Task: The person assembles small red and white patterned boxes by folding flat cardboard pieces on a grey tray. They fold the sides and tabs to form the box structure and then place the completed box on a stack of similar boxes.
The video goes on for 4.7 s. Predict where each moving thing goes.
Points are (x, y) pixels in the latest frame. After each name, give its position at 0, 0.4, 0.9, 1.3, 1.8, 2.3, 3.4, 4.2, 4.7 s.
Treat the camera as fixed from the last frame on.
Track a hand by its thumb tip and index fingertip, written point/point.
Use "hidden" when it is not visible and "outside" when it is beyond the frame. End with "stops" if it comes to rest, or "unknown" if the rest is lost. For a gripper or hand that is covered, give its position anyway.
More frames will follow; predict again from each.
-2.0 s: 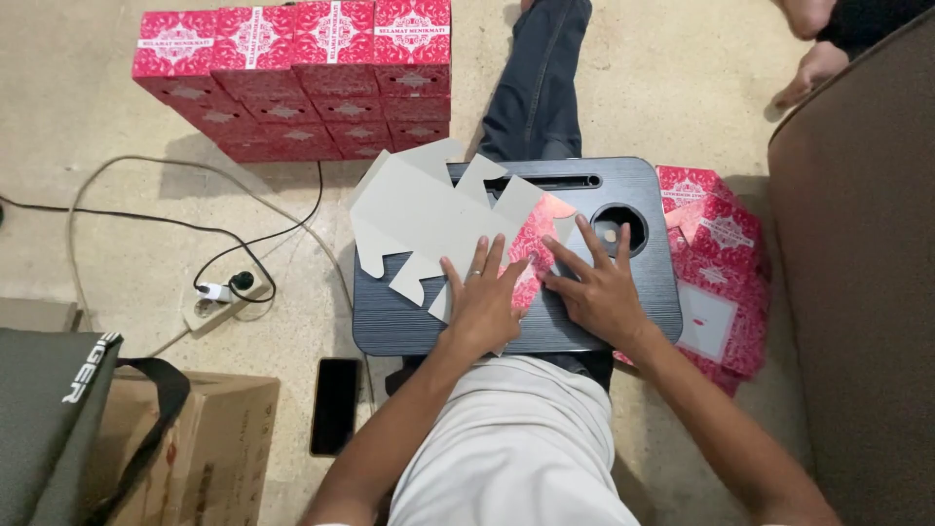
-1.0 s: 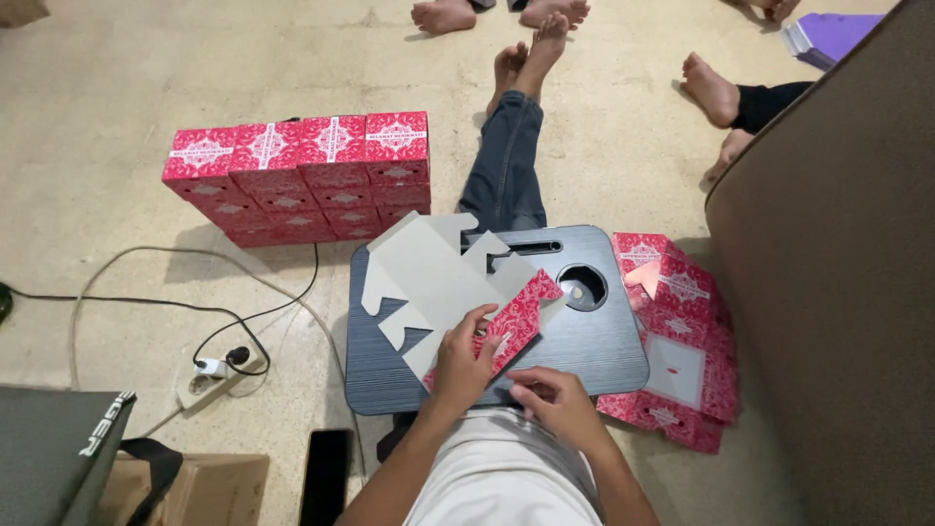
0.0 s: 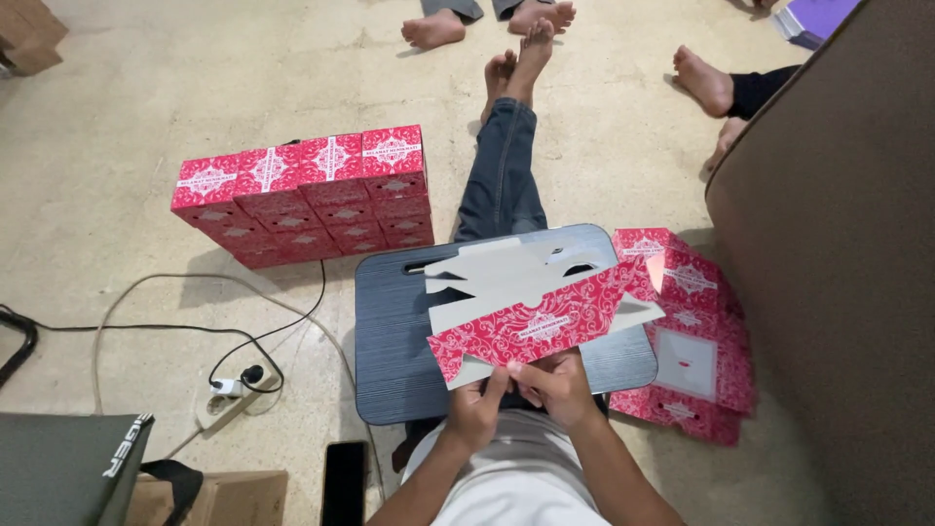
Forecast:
red and white patterned cardboard box blank: (532, 310) (513, 310) (519, 306) (531, 328) (476, 310) (449, 311) (471, 307) stops
left hand: (503, 367)/(511, 375) (514, 373)/(516, 344) (545, 438)/(539, 442) (491, 337)/(508, 338) (466, 331)/(473, 314) (424, 327)/(425, 306) (496, 367)/(492, 327) stops
right hand: (509, 364)/(527, 390) (535, 357)/(542, 370) (607, 306)/(610, 323) (612, 313)/(608, 327) (508, 346)/(508, 315) (459, 384)/(451, 333) (510, 386)/(498, 366) (530, 334)/(522, 325) (526, 333)/(523, 322)

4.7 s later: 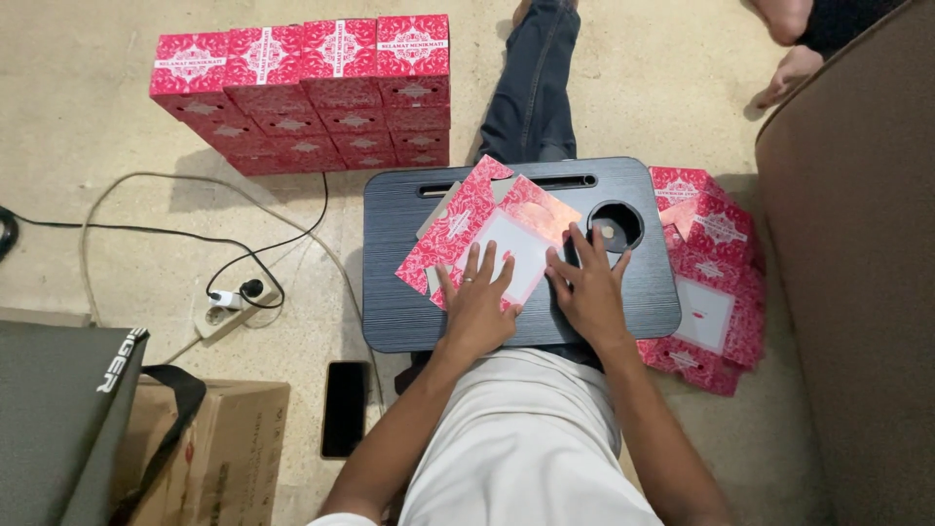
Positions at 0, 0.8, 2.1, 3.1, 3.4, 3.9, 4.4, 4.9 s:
red and white patterned cardboard box blank: (488, 240) (491, 244) (502, 225) (555, 198) (523, 220) (559, 208) (565, 267) (530, 241)
left hand: (519, 306)/(511, 259) (524, 315)/(521, 265) (522, 294)/(519, 303) (481, 270)/(484, 277) (577, 319)/(497, 224) (535, 300)/(543, 247) (465, 278)/(468, 274) (412, 265)/(416, 245)
right hand: (547, 271)/(544, 259) (547, 297)/(545, 285) (537, 266)/(535, 282) (603, 267)/(606, 263) (543, 321)/(560, 315) (531, 323)/(534, 297) (621, 277)/(597, 256) (624, 275)/(607, 256)

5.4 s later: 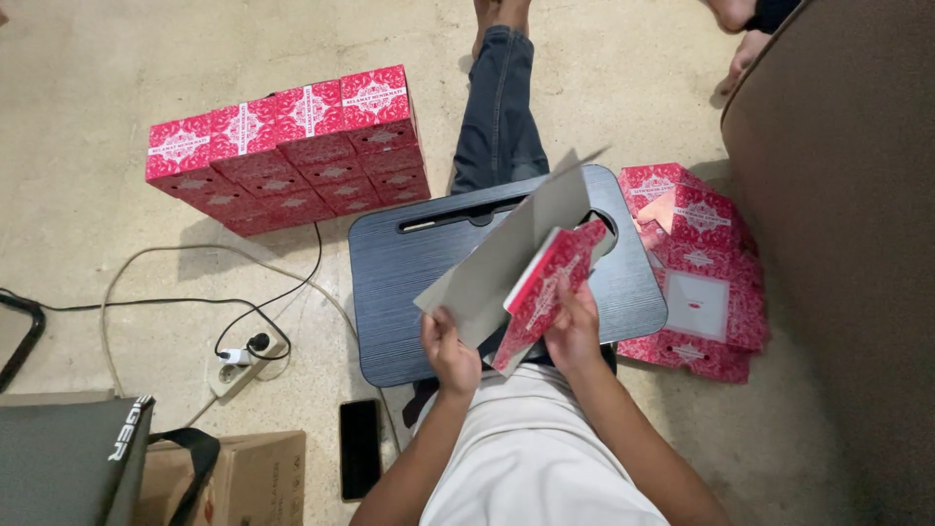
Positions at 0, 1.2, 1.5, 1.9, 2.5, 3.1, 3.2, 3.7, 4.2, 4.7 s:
red and white patterned cardboard box blank: (519, 263) (446, 270) (449, 271) (452, 271) (456, 271) (512, 239) (502, 242) (486, 254) (491, 257) (476, 263)
left hand: (443, 318)/(442, 304) (488, 314)/(488, 279) (492, 315)/(487, 281) (511, 326)/(487, 284) (504, 321)/(480, 281) (506, 331)/(506, 338) (532, 338)/(531, 330) (486, 306)/(500, 318) (503, 315)/(496, 314) (503, 318)/(489, 310)
right hand: (563, 279)/(562, 267) (503, 334)/(495, 321) (522, 291)/(512, 275) (520, 319)/(509, 301) (513, 329)/(502, 321) (546, 269)/(541, 288) (543, 269)/(538, 290) (521, 283)/(525, 306) (505, 302)/(512, 315) (515, 278)/(520, 287)

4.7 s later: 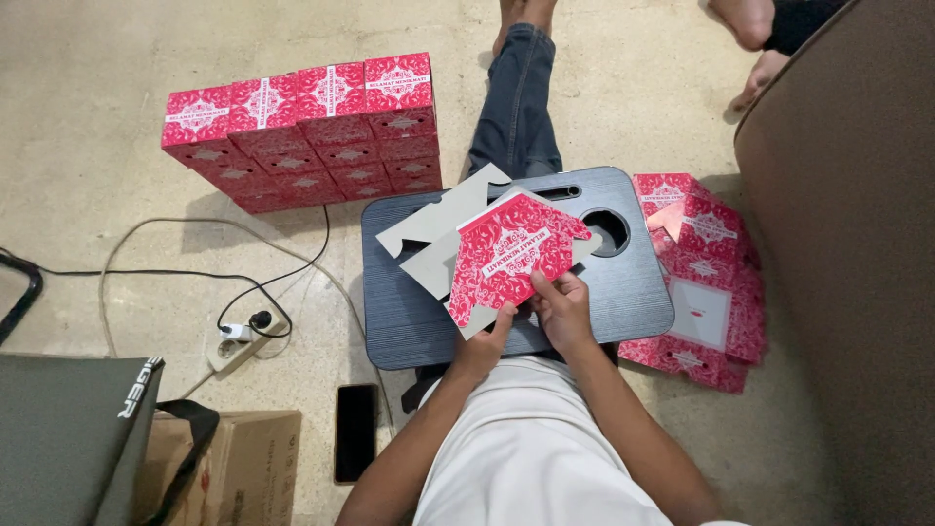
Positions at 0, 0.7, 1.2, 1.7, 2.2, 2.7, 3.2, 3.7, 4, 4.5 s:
red and white patterned cardboard box blank: (494, 250) (504, 251) (498, 247) (485, 245) (483, 238) (481, 228) (502, 225) (500, 232) stops
left hand: (518, 306)/(503, 297) (521, 304)/(507, 298) (539, 375)/(542, 363) (492, 303)/(479, 268) (497, 342)/(548, 335) (543, 343)/(523, 344) (522, 299)/(513, 291) (528, 313)/(527, 278) (529, 323)/(523, 278) (527, 336)/(522, 274)
right hand: (531, 268)/(535, 277) (591, 256)/(553, 252) (546, 270)/(543, 277) (536, 280)/(530, 282) (614, 287)/(590, 265) (552, 308)/(551, 275) (519, 359)/(509, 320) (534, 384)/(520, 333) (539, 369)/(547, 311) (515, 319)/(546, 262)

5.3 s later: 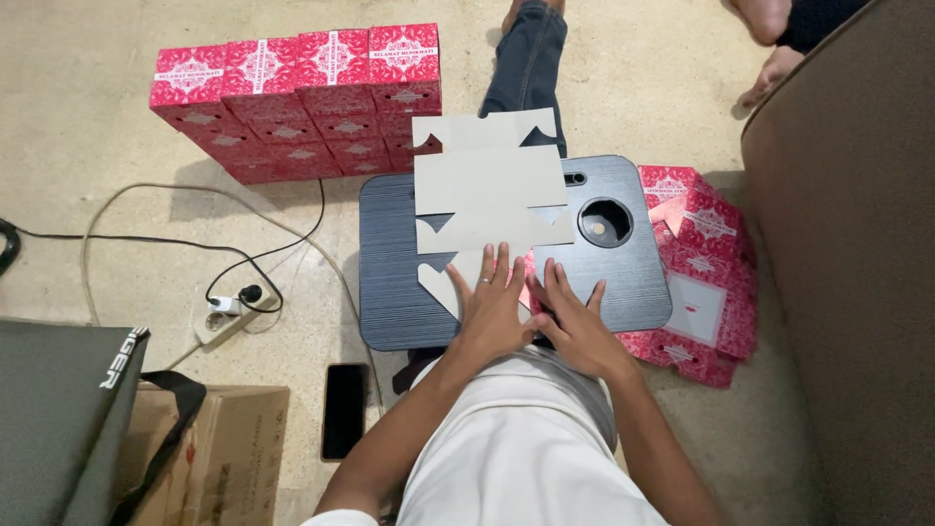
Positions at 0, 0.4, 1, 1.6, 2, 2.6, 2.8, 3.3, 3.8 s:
red and white patterned cardboard box blank: (489, 213) (500, 214) (501, 220) (491, 230) (520, 236) stops
left hand: (545, 318)/(522, 261) (541, 325)/(531, 266) (496, 339)/(513, 301) (487, 355)/(496, 334) (500, 339)/(508, 321) (504, 328)/(513, 269) (504, 328)/(511, 268) (506, 328)/(513, 268) (519, 314)/(511, 269)
right hand: (531, 315)/(546, 264) (558, 338)/(550, 291) (544, 323)/(549, 276) (494, 325)/(488, 281) (500, 336)/(506, 284) (542, 310)/(533, 275) (548, 302)/(538, 268) (568, 267)/(566, 234) (564, 287)/(587, 247)

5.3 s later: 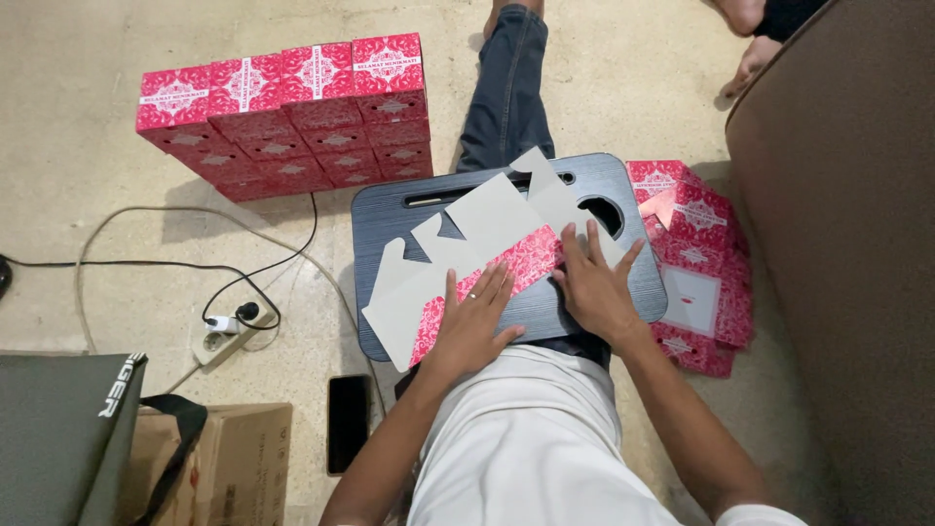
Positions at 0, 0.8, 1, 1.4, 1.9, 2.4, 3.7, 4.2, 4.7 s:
red and white patterned cardboard box blank: (485, 260) (487, 257) (477, 262) (464, 275) (462, 272) (464, 273) (548, 219) (559, 221) (550, 203)
left hand: (524, 328)/(513, 275) (524, 327)/(511, 274) (511, 330)/(504, 282) (484, 338)/(486, 304) (490, 331)/(487, 303) (491, 325)/(489, 303) (536, 326)/(541, 313) (507, 291)/(506, 314) (530, 279)/(534, 309)
right hand: (554, 272)/(568, 225) (555, 283)/(565, 242) (555, 308)/(560, 254) (591, 300)/(587, 285) (548, 283)/(572, 242) (565, 279)/(576, 245) (584, 231)/(576, 224) (627, 223)/(590, 228) (528, 271)/(532, 276)

